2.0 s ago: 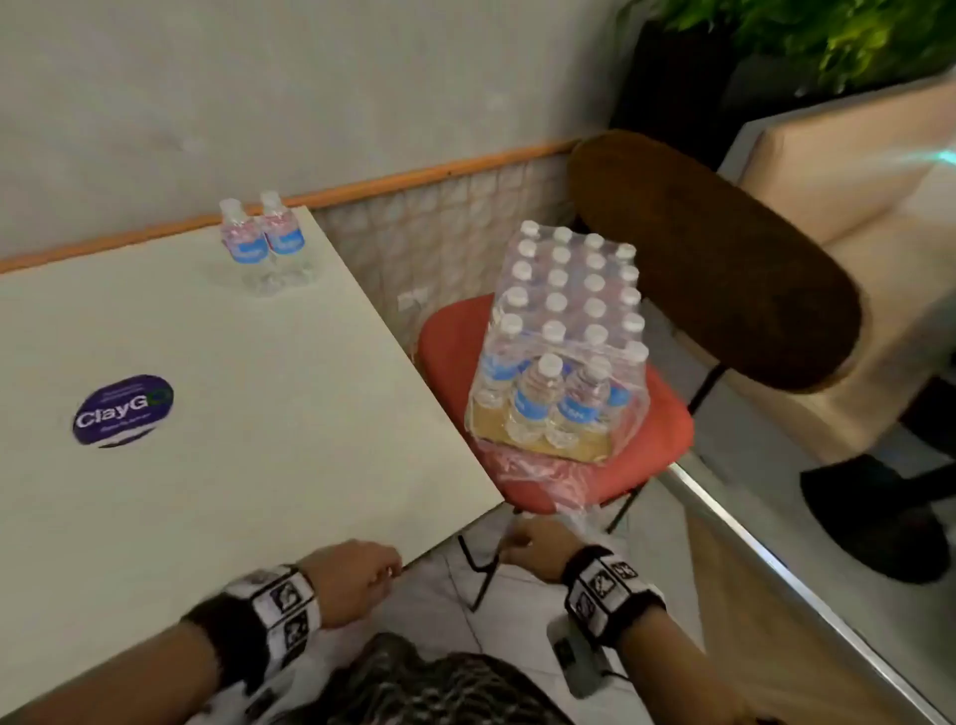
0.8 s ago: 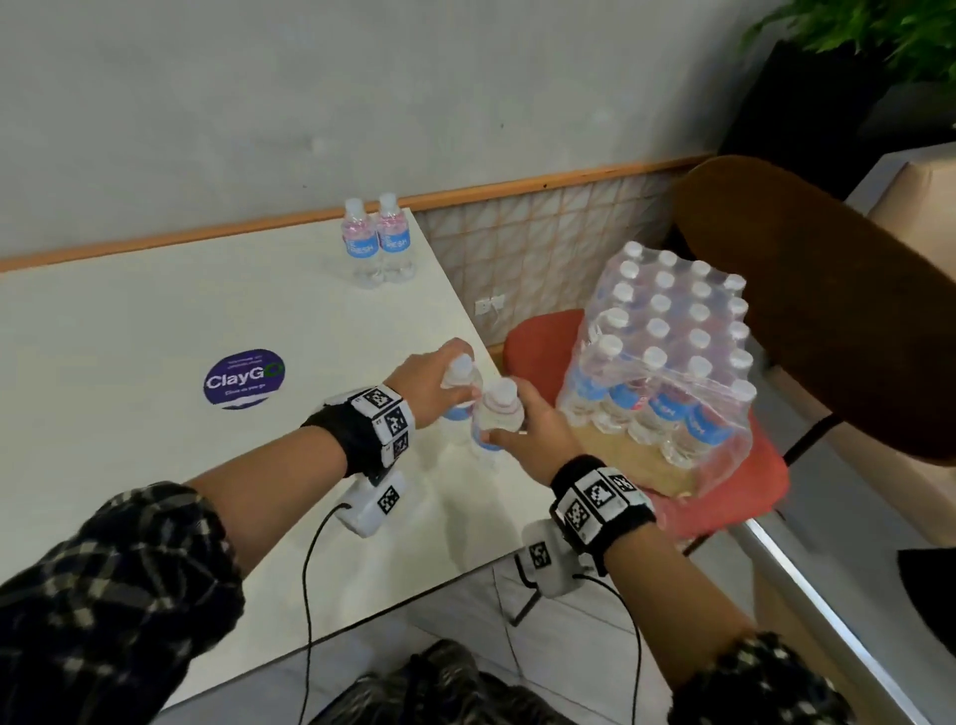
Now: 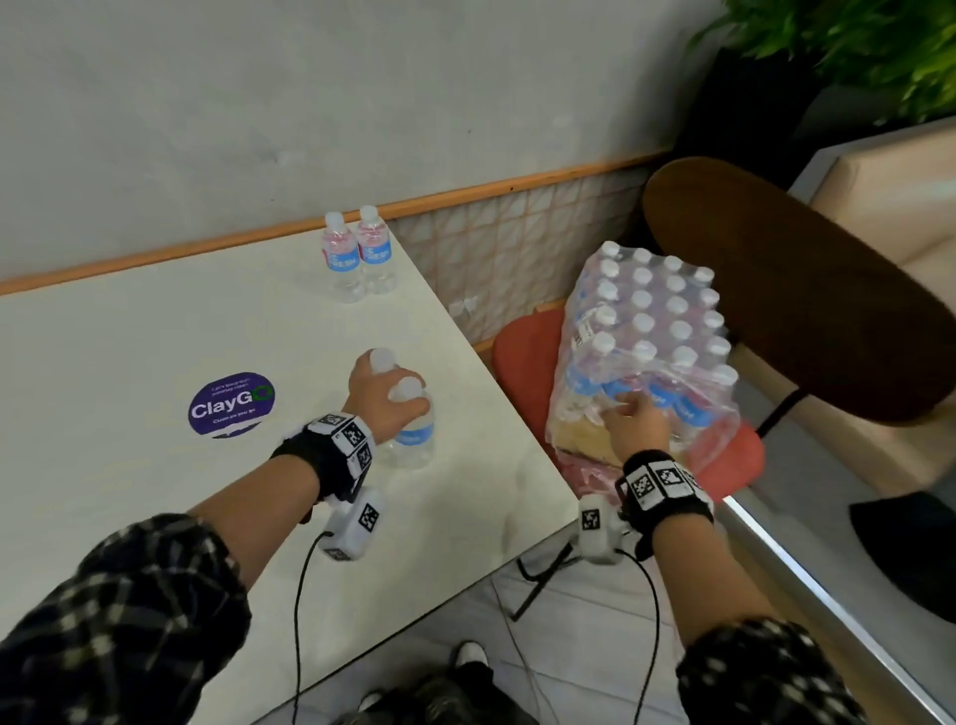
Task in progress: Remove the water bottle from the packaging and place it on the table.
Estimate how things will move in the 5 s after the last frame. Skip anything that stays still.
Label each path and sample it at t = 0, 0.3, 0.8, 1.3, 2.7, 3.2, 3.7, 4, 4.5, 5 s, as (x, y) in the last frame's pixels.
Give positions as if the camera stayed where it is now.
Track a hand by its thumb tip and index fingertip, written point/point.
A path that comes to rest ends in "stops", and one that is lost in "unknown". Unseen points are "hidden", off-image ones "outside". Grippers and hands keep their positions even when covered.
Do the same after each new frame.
small clear water bottle: (384, 377) (390, 371) (399, 368) (403, 367) (388, 355) stops
small clear water bottle: (411, 422) (412, 421) (404, 419) (389, 420) (393, 404) stops
small clear water bottle: (635, 392) (640, 384) (584, 418) (433, 403) (415, 384) stops
small clear water bottle: hidden hidden hidden hidden hidden (573, 415) (488, 441) (420, 445) (421, 446) (403, 454)
small clear water bottle: hidden hidden hidden hidden hidden (673, 389) (593, 409) (529, 396) (481, 443) (453, 416)
left hand: (430, 402)/(424, 392) (421, 402)/(422, 384) (427, 408)/(408, 351) (403, 411)/(414, 366) (606, 419)/(624, 377) (588, 410)/(581, 381) (507, 444)/(497, 418) (418, 438)/(428, 419) (446, 432)/(419, 394) (408, 453)/(417, 416)
right hand: (606, 412)/(615, 399) (622, 378)/(635, 359) (590, 406)/(592, 384) (427, 394)/(433, 365) (597, 393)/(608, 381) (647, 392)/(644, 380) (575, 409)/(588, 381) (517, 404)/(518, 378) (492, 456)/(478, 414) (446, 447)/(451, 401)

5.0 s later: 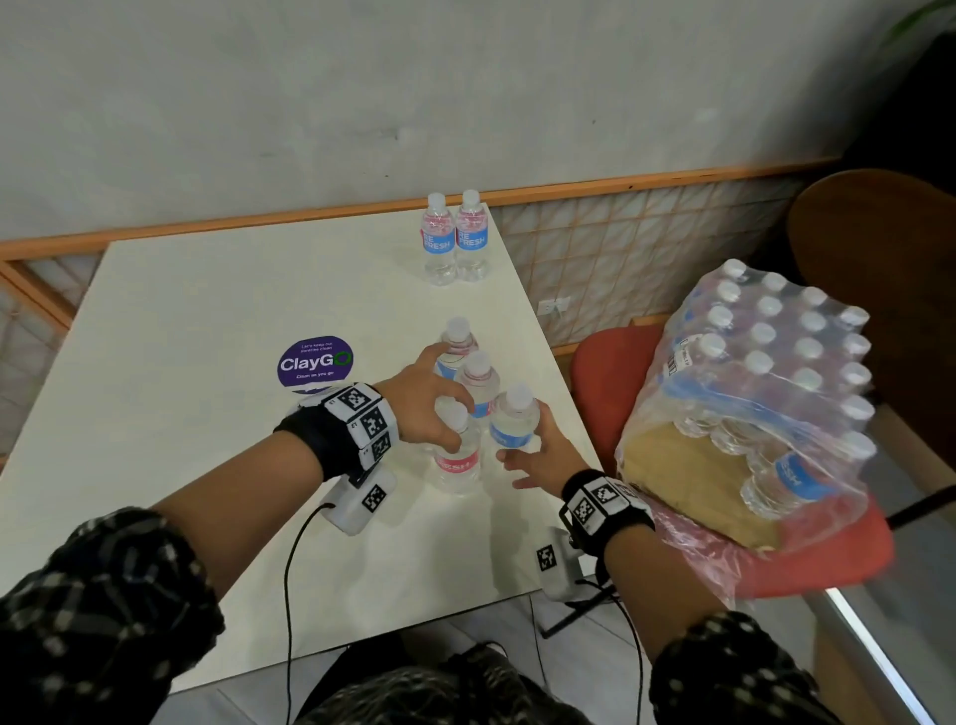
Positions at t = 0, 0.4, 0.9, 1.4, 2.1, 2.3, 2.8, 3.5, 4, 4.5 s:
small clear water bottle: (456, 448) (454, 464) (454, 464) (454, 464) (454, 464) (454, 464) (454, 464) (454, 464) (443, 453) (409, 445)
small clear water bottle: (512, 423) (499, 422) (499, 422) (499, 422) (499, 422) (499, 422) (499, 422) (499, 422) (499, 422) (444, 388)
small clear water bottle: (802, 475) (802, 475) (815, 477) (773, 467) (647, 450) (587, 438) (557, 447) (537, 442) (537, 442) (461, 437)
small clear water bottle: hidden hidden hidden hidden hidden hidden (748, 418) (589, 467) (571, 459) (494, 448)
left hand: (459, 451)/(476, 415) (507, 411)/(510, 369) (518, 405)/(533, 397) (641, 445)/(657, 420) (660, 431)/(646, 407) (610, 433)/(602, 403) (572, 441)/(585, 416) (499, 447)/(494, 378) (457, 463)/(464, 419) (413, 447)/(427, 415)
right hand: (501, 452)/(516, 405) (552, 444)/(559, 422) (795, 460)/(832, 479) (763, 444)/(778, 455) (723, 437)/(722, 436) (729, 434)/(735, 421) (725, 411)/(719, 428) (585, 445)/(592, 424) (543, 480)/(572, 413) (469, 484)/(496, 402)

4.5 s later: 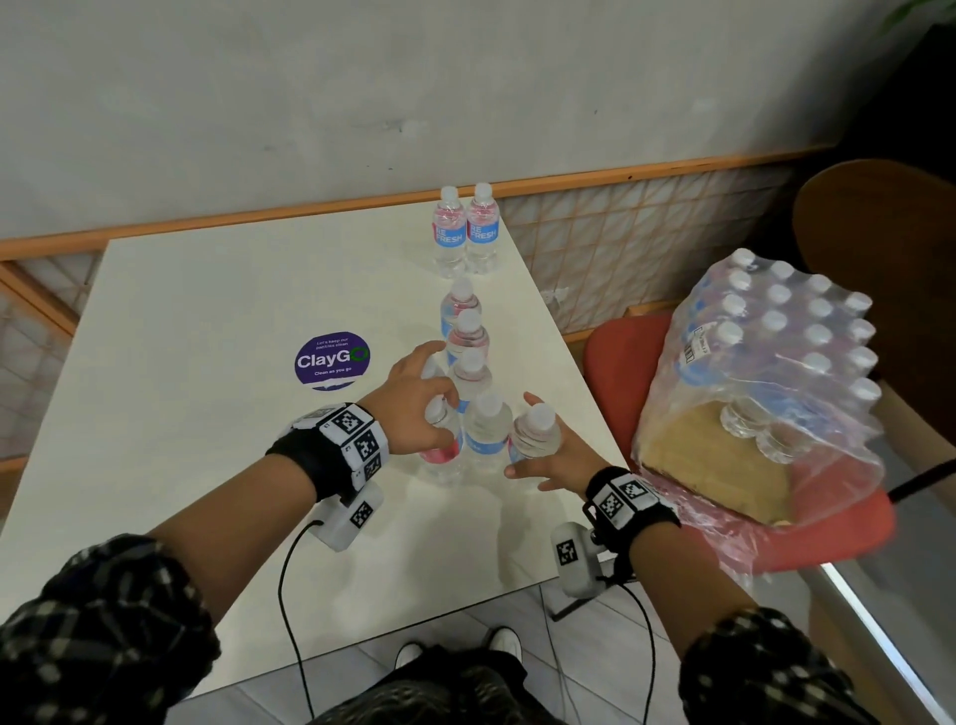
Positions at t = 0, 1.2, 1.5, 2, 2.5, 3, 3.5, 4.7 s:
small clear water bottle: (439, 438) (367, 446) (358, 419) stops
small clear water bottle: (471, 381) (442, 371) stops
small clear water bottle: (487, 429) (408, 395) (398, 388) stops
small clear water bottle: (533, 438) (428, 440) (434, 434) (445, 423) stops
small clear water bottle: hidden hidden hidden (856, 420) (824, 407) (728, 414) (703, 429) (508, 392)
left hand: (449, 440)/(458, 408) (417, 417)/(438, 346) (528, 422)/(544, 395) (698, 426)/(727, 387) (720, 423)/(736, 388) (750, 420)/(738, 398) (696, 419)/(692, 403) (569, 341)/(567, 324)
right hand: (502, 474)/(522, 394) (452, 473)/(465, 399) (582, 462)/(576, 438) (795, 439)/(811, 437) (775, 467)/(816, 436) (724, 427)/(738, 406) (768, 453)/(776, 419) (582, 431)/(576, 408)

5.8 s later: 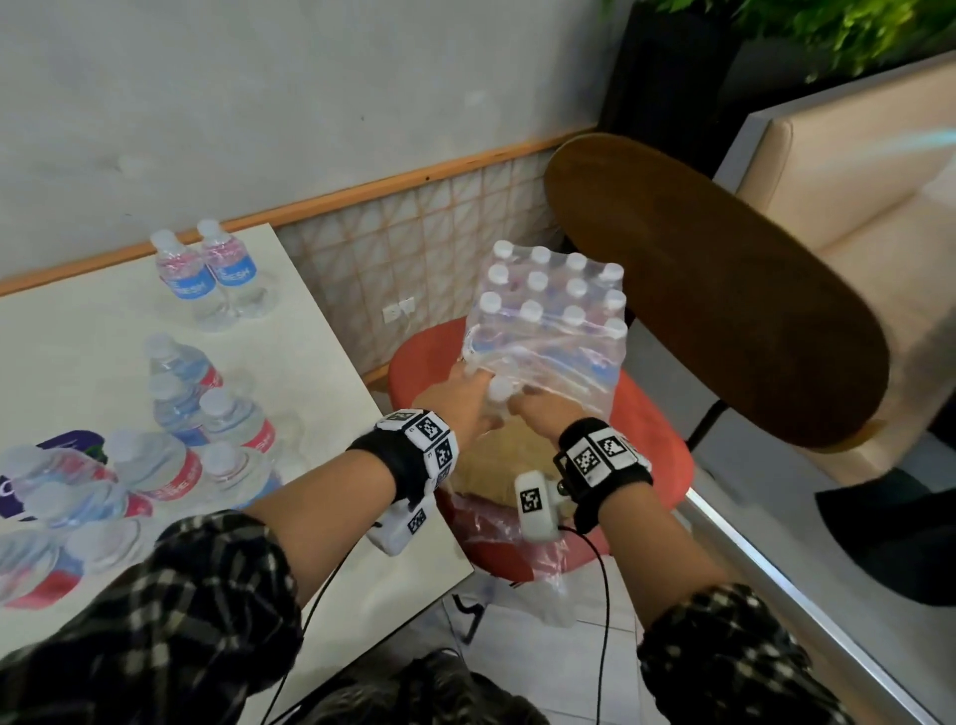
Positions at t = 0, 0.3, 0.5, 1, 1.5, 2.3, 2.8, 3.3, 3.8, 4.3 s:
small clear water bottle: (500, 401) (480, 403) (478, 407) (419, 494) (266, 550) (225, 536) (199, 528) stops
small clear water bottle: hidden (568, 347) (572, 363) (467, 465) (314, 478) (277, 468) (255, 463) stops
small clear water bottle: hidden hidden hidden hidden hidden hidden hidden hidden (522, 405) (481, 414)
left hand: (503, 423)/(492, 383) (495, 412)/(492, 403) (516, 398)/(489, 409) (451, 466)/(424, 460) (289, 542)/(269, 496) (296, 490)/(299, 447) (467, 437)/(479, 375) (508, 421)/(497, 380) (541, 405)/(513, 362) (507, 397)/(488, 400)
right hand: (502, 404)/(498, 393) (539, 371)/(558, 381) (550, 397)/(564, 401) (450, 454)/(457, 431) (287, 476)/(297, 451) (351, 503)/(350, 496) (544, 408)/(567, 406) (576, 460)/(580, 430) (532, 421)/(542, 413) (540, 401)/(549, 353)

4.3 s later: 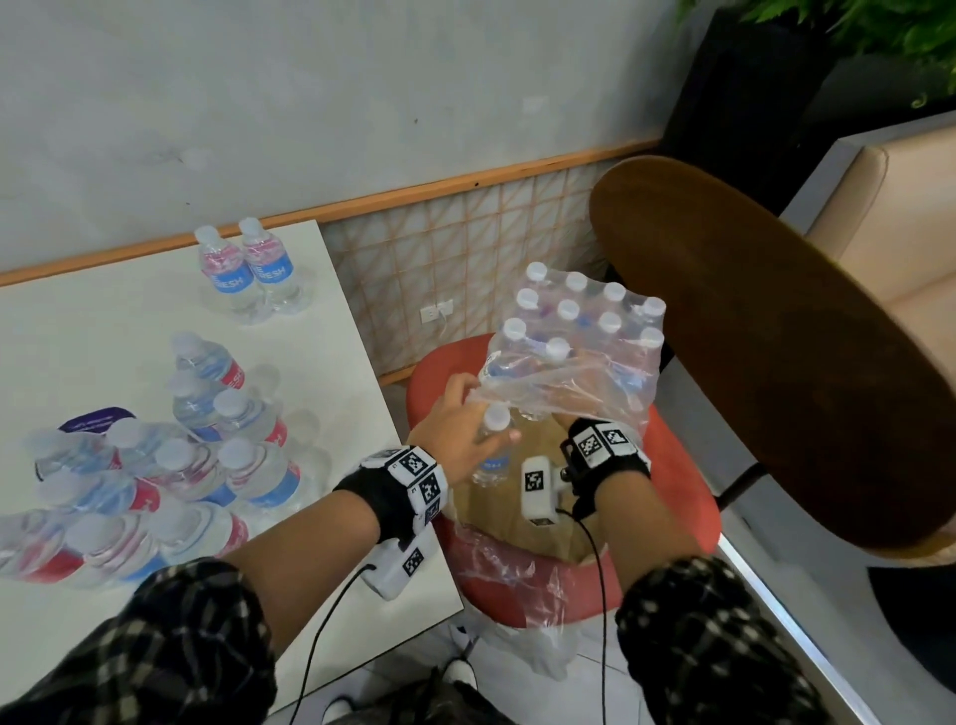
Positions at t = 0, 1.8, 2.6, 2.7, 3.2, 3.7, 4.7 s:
plastic-wrapped pack of water bottles: (568, 389) (573, 384) (583, 409) stops
small clear water bottle: (72, 453) (72, 453) (72, 453) (72, 453) (72, 453) (61, 464) (23, 465)
small clear water bottle: (37, 549) (37, 549) (37, 549) (37, 549) (37, 549) (39, 570) outside
small clear water bottle: (142, 448) (142, 448) (142, 448) (142, 448) (142, 448) (142, 448) (85, 426)
small clear water bottle: (99, 493) (99, 493) (99, 493) (99, 493) (99, 493) (99, 493) (12, 542)
small clear water bottle: (117, 546) (117, 546) (117, 546) (117, 546) (117, 546) (117, 546) (37, 585)
small clear water bottle: (191, 469) (191, 469) (191, 469) (191, 469) (191, 469) (191, 469) (42, 495)
small clear water bottle: (249, 419) (249, 419) (249, 419) (249, 419) (249, 419) (249, 419) (153, 448)
small clear water bottle: (197, 531) (197, 531) (197, 531) (197, 531) (197, 531) (197, 531) (119, 565)
small clear water bottle: (260, 474) (260, 474) (260, 474) (260, 474) (260, 474) (260, 474) (171, 490)
small clear water bottle: (493, 444) (456, 502) (319, 527) (300, 533) (285, 550) (282, 534) (191, 547)
small clear water bottle: hidden (498, 454) (374, 502) (352, 493) (321, 482) (314, 479) (241, 426)
small clear water bottle: hidden (545, 406) (427, 518) (389, 521) (351, 497) (342, 493) (197, 491)
left hand: (518, 435)/(499, 433) (500, 447)/(488, 427) (364, 478)/(346, 468) (340, 483)/(325, 469) (295, 486)/(285, 436) (31, 479)/(30, 427) outside
right hand: (554, 442)/(572, 390) (526, 423)/(529, 414) (435, 507)/(439, 481) (398, 511)/(395, 484) (319, 564)/(374, 470) (282, 572)/(389, 462) (151, 600)/(250, 460)

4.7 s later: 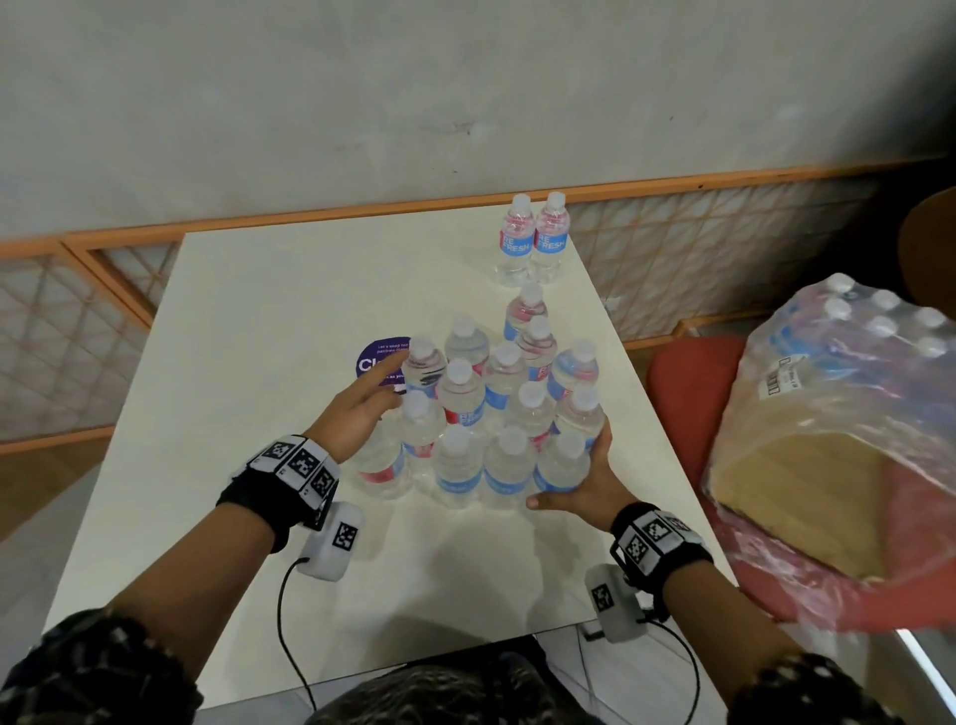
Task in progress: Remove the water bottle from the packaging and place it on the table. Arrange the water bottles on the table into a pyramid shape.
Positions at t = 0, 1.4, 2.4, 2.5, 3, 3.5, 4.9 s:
small clear water bottle: (424, 368) (381, 355) stops
small clear water bottle: (379, 460) (346, 451) (246, 386) stops
small clear water bottle: (420, 426) (382, 415) (276, 338) (276, 338) (276, 338) (276, 338) hidden
small clear water bottle: (457, 463) (361, 501) (231, 444) stops
small clear water bottle: (460, 395) (423, 374) (423, 374) (423, 374) (428, 373) (433, 373) (432, 362)
small clear water bottle: (508, 465) (405, 466) (287, 420) stops
small clear water bottle: (529, 414) (435, 418) (306, 374) stops
small clear water bottle: (560, 465) (447, 467) (332, 424) stops
small clear water bottle: (580, 419) (464, 417) (349, 380) stops
left hand: (402, 395)/(414, 352) (352, 543)/(342, 400) (268, 440)/(226, 348) (266, 421)/(215, 338) (470, 392)/(452, 321) (439, 359)/(441, 311) (425, 339)/(429, 317)
right hand: (529, 500)/(587, 404) (419, 502)/(501, 424) (325, 471)/(392, 389) (344, 476)/(392, 405) (552, 457)/(594, 422) (540, 449)/(576, 420) (514, 423)/(580, 370)

